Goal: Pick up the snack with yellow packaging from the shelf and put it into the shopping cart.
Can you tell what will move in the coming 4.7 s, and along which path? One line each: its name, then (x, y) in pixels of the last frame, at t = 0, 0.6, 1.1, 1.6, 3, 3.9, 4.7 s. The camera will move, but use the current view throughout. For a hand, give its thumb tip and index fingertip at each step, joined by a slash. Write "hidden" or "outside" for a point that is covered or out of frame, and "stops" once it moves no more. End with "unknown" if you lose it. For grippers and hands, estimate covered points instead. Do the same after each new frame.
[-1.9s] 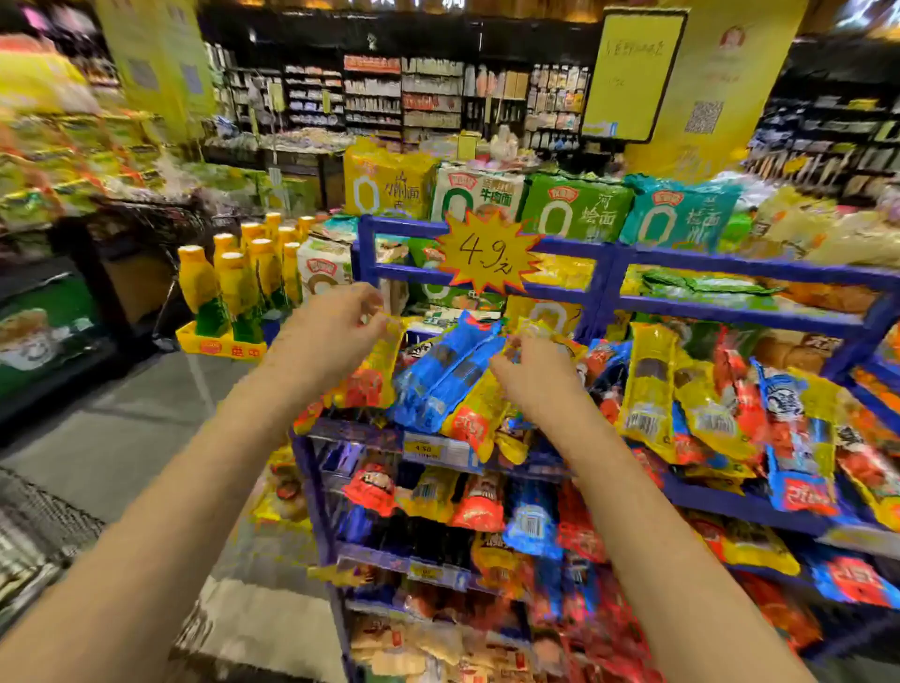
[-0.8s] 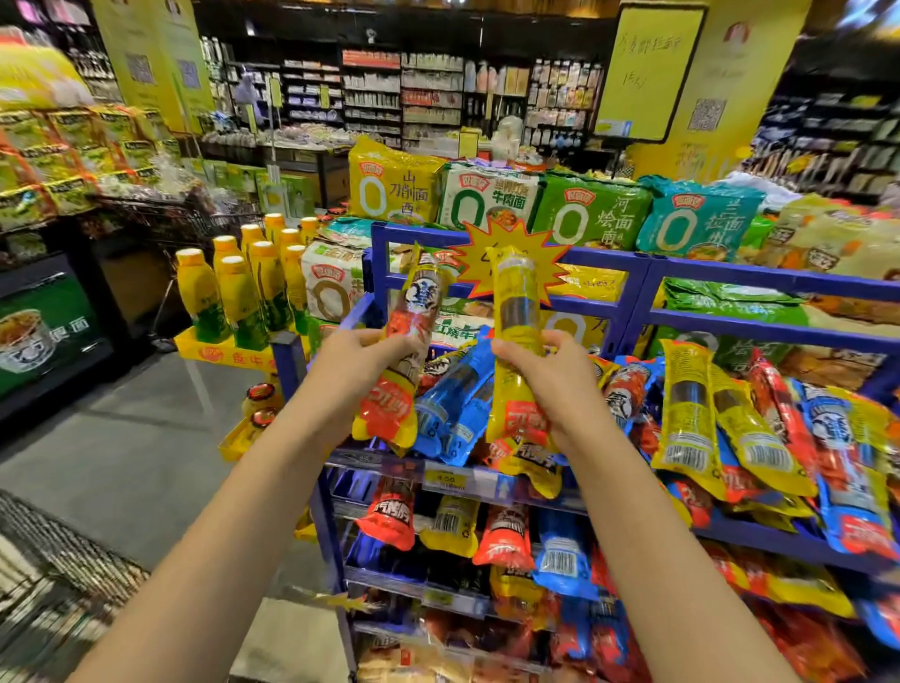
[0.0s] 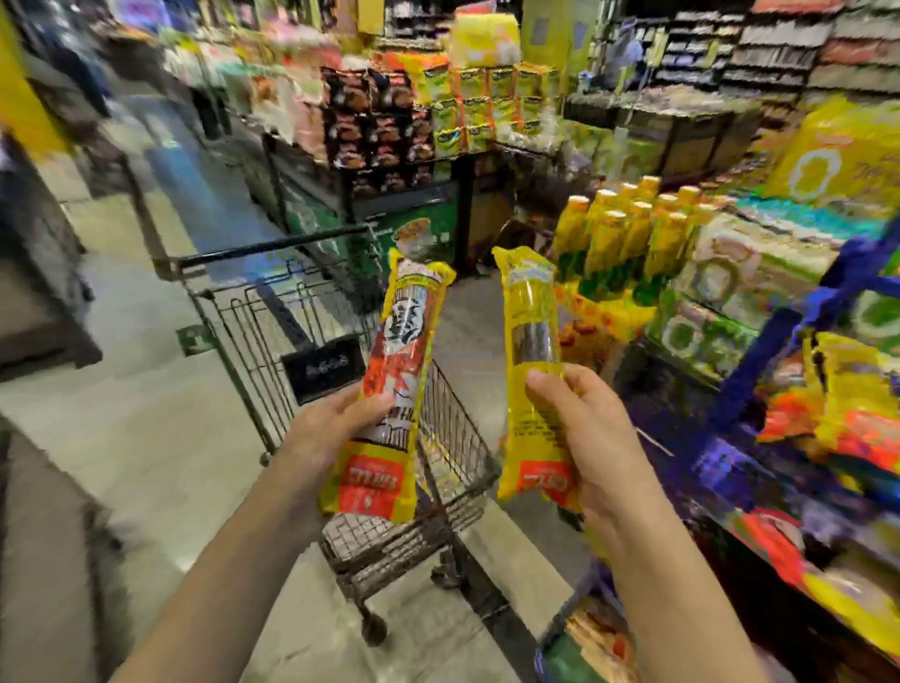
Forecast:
yellow snack packet: (395, 383) (270, 413) (345, 423) (385, 444) (414, 497) (413, 506) (413, 506)
yellow snack packet: (534, 377) (371, 445) (389, 473) (402, 483) (427, 517) (435, 499) (435, 499)
left hand: (397, 405)/(411, 397) (280, 425)/(290, 425) (351, 434)/(348, 440) (382, 460)/(384, 461) (403, 520)/(402, 508) (384, 448)/(392, 439) (560, 543)/(602, 508)
right hand: (524, 375)/(528, 367) (366, 437)/(370, 437) (388, 467)/(391, 474) (400, 485)/(403, 483) (419, 524)/(419, 532) (409, 466)/(422, 474) (625, 625)/(689, 622)

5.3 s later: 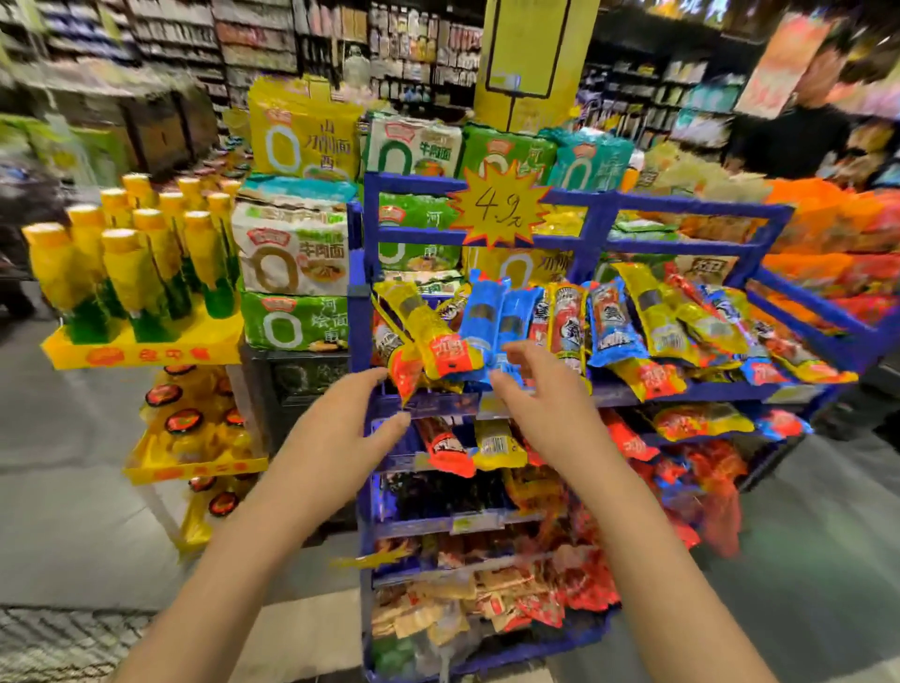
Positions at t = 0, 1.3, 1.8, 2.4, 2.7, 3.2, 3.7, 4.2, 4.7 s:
yellow snack packet: (395, 349) (414, 332) (434, 320) (450, 277) (228, 601) hidden outside outside outside
yellow snack packet: (426, 331) (509, 294) (525, 297) (541, 286) (413, 450) outside outside outside outside
left hand: (410, 409)/(392, 355) (429, 309)/(417, 327) (449, 324)/(431, 326) (505, 306)/(452, 290) (340, 621)/(235, 620) unknown
right hand: (490, 368)/(496, 341) (484, 277)/(512, 297) (504, 280)/(513, 285) (537, 273)/(529, 261) (413, 466)/(385, 422) outside outside outside outside

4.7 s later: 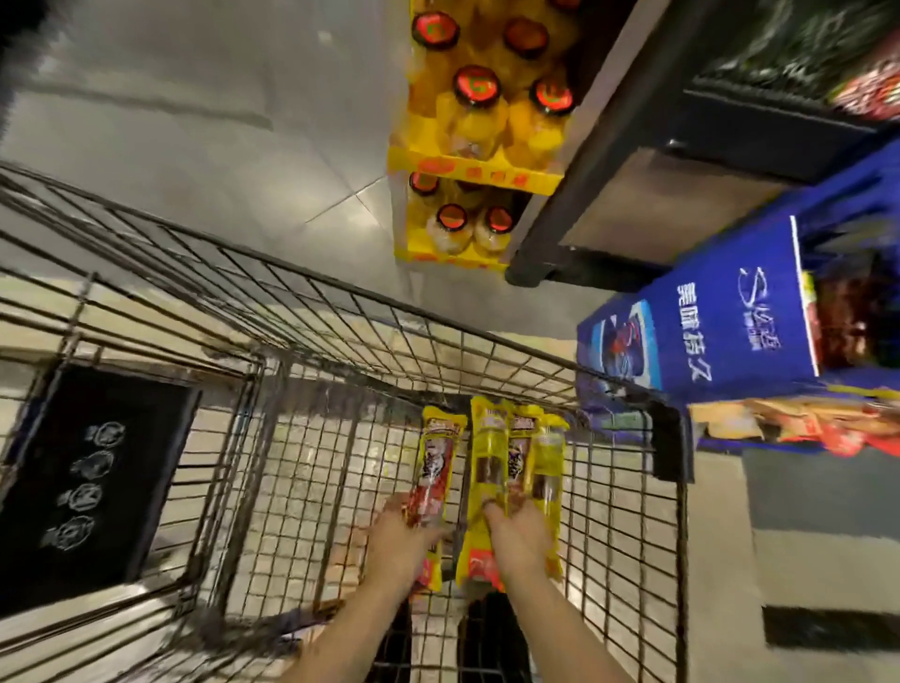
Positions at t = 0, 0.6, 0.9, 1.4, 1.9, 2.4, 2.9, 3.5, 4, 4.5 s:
yellow snack packet: (432, 493) (443, 475) (442, 472) (441, 473) (435, 454) stops
yellow snack packet: (487, 490) (483, 477) (481, 474) (478, 472) (473, 480) stops
left hand: (446, 527)/(424, 502) (454, 510)/(435, 486) (453, 501)/(431, 479) (442, 509)/(420, 480) (410, 567)/(390, 521) outside outside outside unknown
right hand: (488, 501)/(493, 502) (471, 496)/(489, 488) (473, 496)/(496, 499) (477, 496)/(500, 490) (539, 598)/(541, 560) outside outside unknown

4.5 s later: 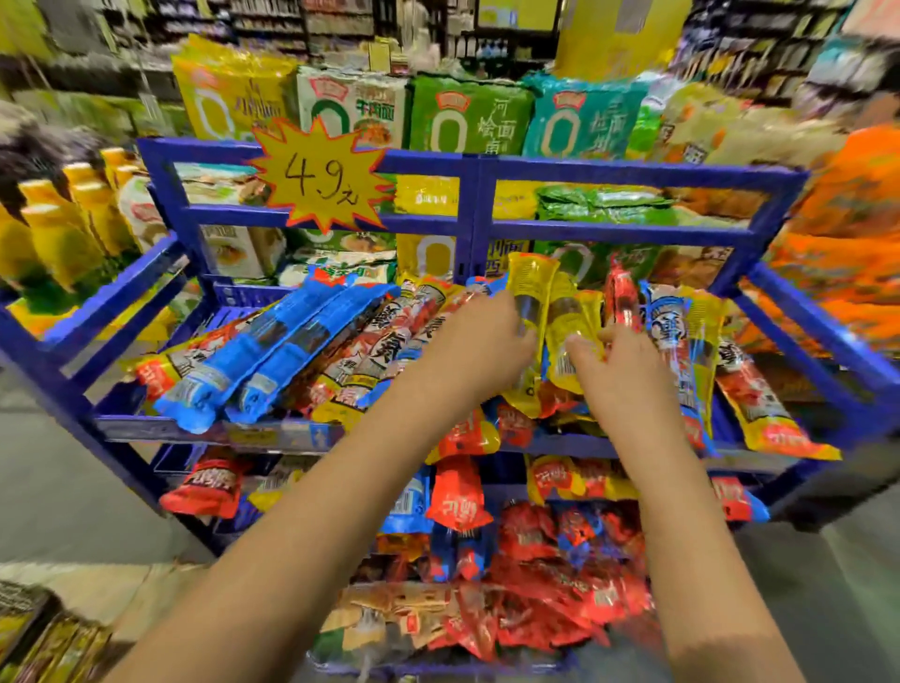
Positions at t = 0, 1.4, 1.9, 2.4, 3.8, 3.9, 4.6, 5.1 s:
yellow snack packet: (527, 324) hidden outside outside outside outside outside outside
yellow snack packet: (571, 338) outside outside outside outside outside outside outside
right hand: (572, 332)/(598, 336) outside outside outside outside outside outside outside

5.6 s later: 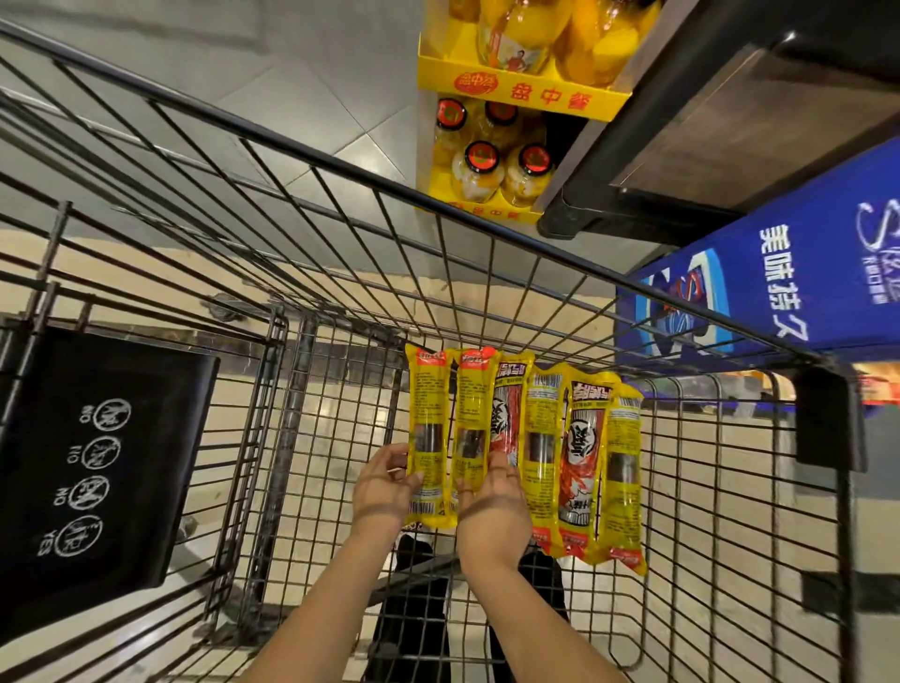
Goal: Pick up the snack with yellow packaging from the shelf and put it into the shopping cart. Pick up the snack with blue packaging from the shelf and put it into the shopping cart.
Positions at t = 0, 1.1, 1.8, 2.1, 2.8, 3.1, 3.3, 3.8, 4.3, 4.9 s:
yellow snack packet: (471, 437) (476, 462) stops
left hand: (413, 483)/(413, 454) outside unknown
right hand: (469, 475)/(500, 444) outside unknown

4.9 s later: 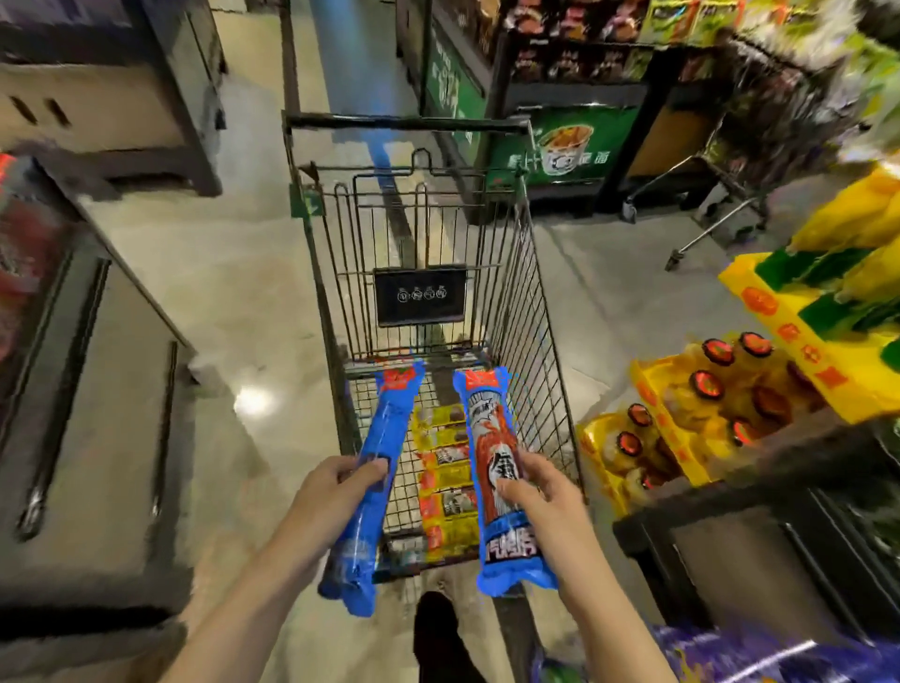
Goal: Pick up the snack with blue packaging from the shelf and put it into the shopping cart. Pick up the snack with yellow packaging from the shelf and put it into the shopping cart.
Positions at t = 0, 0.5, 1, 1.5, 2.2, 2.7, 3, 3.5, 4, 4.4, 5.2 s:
blue snack packet: (374, 486) (397, 470) (388, 514) (385, 532) (385, 532) (384, 517) (384, 517) hidden hidden hidden hidden
blue snack packet: (499, 479) (458, 469) (421, 503) (421, 517) (412, 523) (410, 531) (410, 531) hidden hidden hidden hidden
left hand: (385, 459)/(381, 473) (409, 432)/(409, 444) (394, 487)/(390, 496) (392, 497)/(379, 506) (386, 525)/(380, 517) (420, 460)/(413, 472) (431, 493)/(423, 471) outside unknown
right hand: (498, 488)/(500, 457) (464, 458)/(462, 447) (415, 485)/(429, 475) (419, 500)/(430, 490) (418, 515)/(419, 509) (450, 477)/(460, 465) (499, 527)/(512, 508) outside unknown

